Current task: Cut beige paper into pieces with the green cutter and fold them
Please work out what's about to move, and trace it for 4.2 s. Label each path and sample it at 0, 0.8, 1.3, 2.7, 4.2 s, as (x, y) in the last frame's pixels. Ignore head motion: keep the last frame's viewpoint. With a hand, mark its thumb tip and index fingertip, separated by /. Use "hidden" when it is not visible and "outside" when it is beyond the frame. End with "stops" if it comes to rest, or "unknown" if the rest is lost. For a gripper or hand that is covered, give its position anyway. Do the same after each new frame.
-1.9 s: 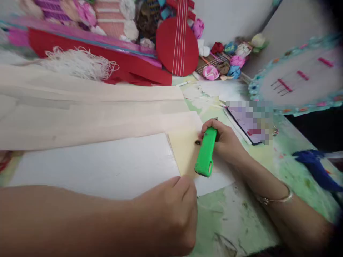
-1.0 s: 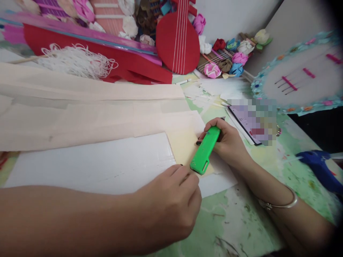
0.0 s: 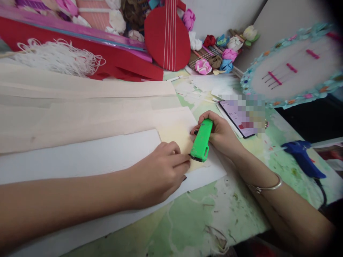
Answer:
green utility cutter: (202, 141) (214, 133) (234, 126) (227, 138) (228, 142)
left hand: (188, 176)/(189, 173) (183, 174)/(196, 156) (186, 163)/(192, 145) stops
right hand: (194, 134)/(201, 124) (198, 124)/(206, 116) (201, 114)/(196, 111) (195, 128)/(189, 121) (196, 132)/(190, 124)

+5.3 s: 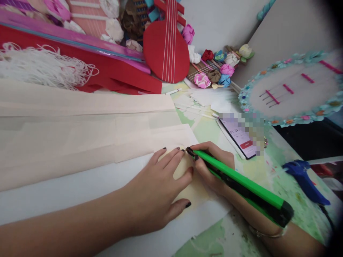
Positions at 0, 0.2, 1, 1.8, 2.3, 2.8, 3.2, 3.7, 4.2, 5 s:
green utility cutter: (238, 183) (237, 183) (242, 187) (250, 192) (246, 192) (244, 196) (244, 204) (246, 209) (251, 215) (256, 221)
left hand: (189, 201)/(193, 172) (188, 200)/(192, 171) (189, 201)/(192, 171) (191, 201)/(191, 165) stops
right hand: (199, 160)/(192, 152) (200, 160)/(192, 152) (201, 162)/(193, 153) (204, 164)/(196, 157) (203, 165)/(195, 158) (203, 167)/(195, 160) (204, 173)/(196, 164) (205, 174)/(198, 166) (206, 177)/(200, 169) (211, 182)/(203, 175)

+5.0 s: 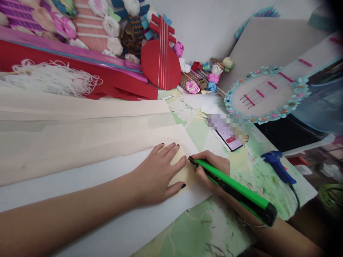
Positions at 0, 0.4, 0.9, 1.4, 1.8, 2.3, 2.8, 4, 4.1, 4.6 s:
green utility cutter: (232, 188) (236, 192) (236, 193) (239, 194) (240, 196) (240, 195) (244, 200) (248, 207) (251, 209) (252, 213)
right hand: (201, 166)/(194, 161) (202, 168)/(195, 162) (201, 168)/(195, 162) (202, 170)/(196, 164) (203, 171)/(197, 165) (204, 172)/(197, 167) (205, 173)/(199, 167) (209, 177)/(201, 172) (209, 178)/(202, 173) (209, 181)/(203, 175)

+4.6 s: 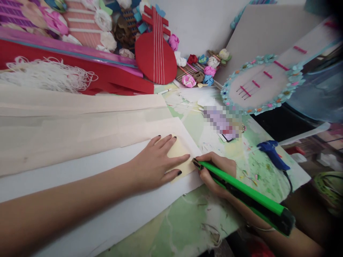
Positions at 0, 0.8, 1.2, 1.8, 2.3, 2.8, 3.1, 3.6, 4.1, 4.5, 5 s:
green utility cutter: (243, 193) (246, 199) (247, 200) (251, 208) (256, 214) (276, 177) (255, 130) (212, 123) (212, 125) (229, 127) (246, 168)
left hand: (179, 171)/(189, 157) (178, 170)/(191, 159) (178, 169)/(191, 160) (177, 169)/(190, 160) (178, 169)/(191, 160) (178, 169)/(191, 160) (177, 170)/(190, 159) (178, 170)/(186, 156) (179, 170)/(186, 156) (179, 170)/(183, 150) (177, 169)/(184, 154)
right hand: (204, 168)/(198, 163) (207, 172)/(200, 166) (208, 173)/(200, 167) (209, 176)/(202, 169) (211, 179)/(203, 173) (230, 151)/(232, 144) (216, 114)/(218, 110) (189, 116)/(192, 117) (190, 116)/(187, 117) (199, 117)/(195, 117) (206, 158)/(203, 150)

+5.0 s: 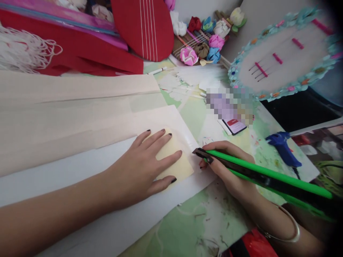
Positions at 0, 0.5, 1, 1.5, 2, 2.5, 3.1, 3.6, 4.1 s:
green utility cutter: (263, 181) (252, 193) (254, 199) (256, 206) (237, 193) (221, 172) (195, 124) (182, 117) (187, 119)
left hand: (171, 173)/(180, 154) (171, 173)/(181, 158) (171, 174)/(181, 157) (171, 173)/(182, 158) (172, 174)/(181, 157) (174, 175)/(181, 156) (176, 179)/(184, 157) (169, 170)/(182, 158) (172, 169)/(181, 155)
right hand: (207, 160)/(204, 151) (200, 166)/(195, 157) (201, 167)/(194, 161) (202, 170)/(194, 165) (203, 173)/(194, 165) (208, 171)/(200, 158) (175, 137)/(175, 112) (160, 127)/(152, 115) (157, 131)/(149, 118)

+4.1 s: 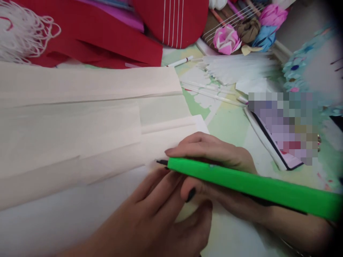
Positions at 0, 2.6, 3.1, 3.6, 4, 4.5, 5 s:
green utility cutter: (252, 185) (244, 167) (245, 168) (239, 166) (242, 160) (243, 172) (244, 167)
right hand: (179, 185)/(166, 155) (186, 166)/(178, 149) (186, 167)/(178, 148) (185, 161)/(176, 146) (187, 161)/(179, 145) (185, 172)/(174, 157) (185, 165)/(176, 151)

